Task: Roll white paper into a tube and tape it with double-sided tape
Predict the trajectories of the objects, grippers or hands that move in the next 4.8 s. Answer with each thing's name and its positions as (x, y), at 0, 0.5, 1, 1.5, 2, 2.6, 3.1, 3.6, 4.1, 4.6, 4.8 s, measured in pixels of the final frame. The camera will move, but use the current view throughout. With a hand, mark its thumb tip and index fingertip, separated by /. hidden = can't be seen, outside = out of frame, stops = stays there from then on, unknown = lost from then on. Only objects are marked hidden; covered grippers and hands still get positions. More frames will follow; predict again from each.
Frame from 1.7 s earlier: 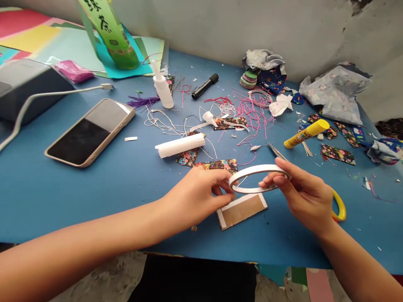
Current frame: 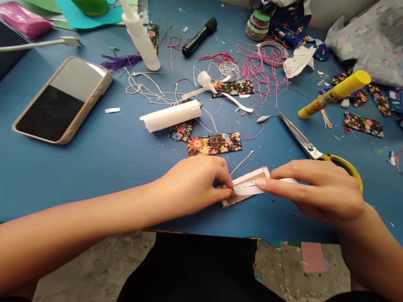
white double-sided tape roll: (264, 185) (264, 187) (265, 187) (267, 184) (270, 182) (282, 182) (292, 174) (288, 174) (291, 174) stops
left hand: (229, 189)/(232, 196) (228, 191)/(227, 197) (228, 190)/(227, 196) (230, 186)/(229, 193) (229, 187)/(234, 193) (234, 190)/(240, 186) (233, 188)/(234, 191) (234, 185)/(239, 189) (233, 184)/(238, 188) (241, 193)/(249, 185) (247, 193)/(244, 187)
right hand: (281, 182)/(251, 185) (279, 185)/(252, 185) (278, 186)/(251, 184) (287, 182)/(254, 181) (289, 177)/(257, 181) (303, 189)/(280, 196) (308, 185)/(283, 189) (307, 188)/(274, 190) (300, 191)/(273, 191) (291, 189)/(273, 193) (288, 191)/(273, 195)

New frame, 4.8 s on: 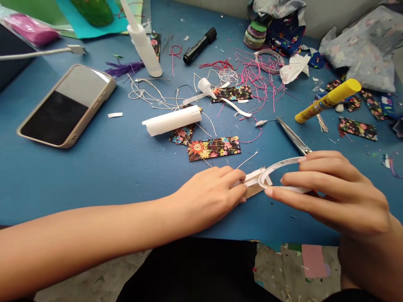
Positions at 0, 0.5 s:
left hand: (245, 195)/(243, 189) (255, 192)/(250, 186)

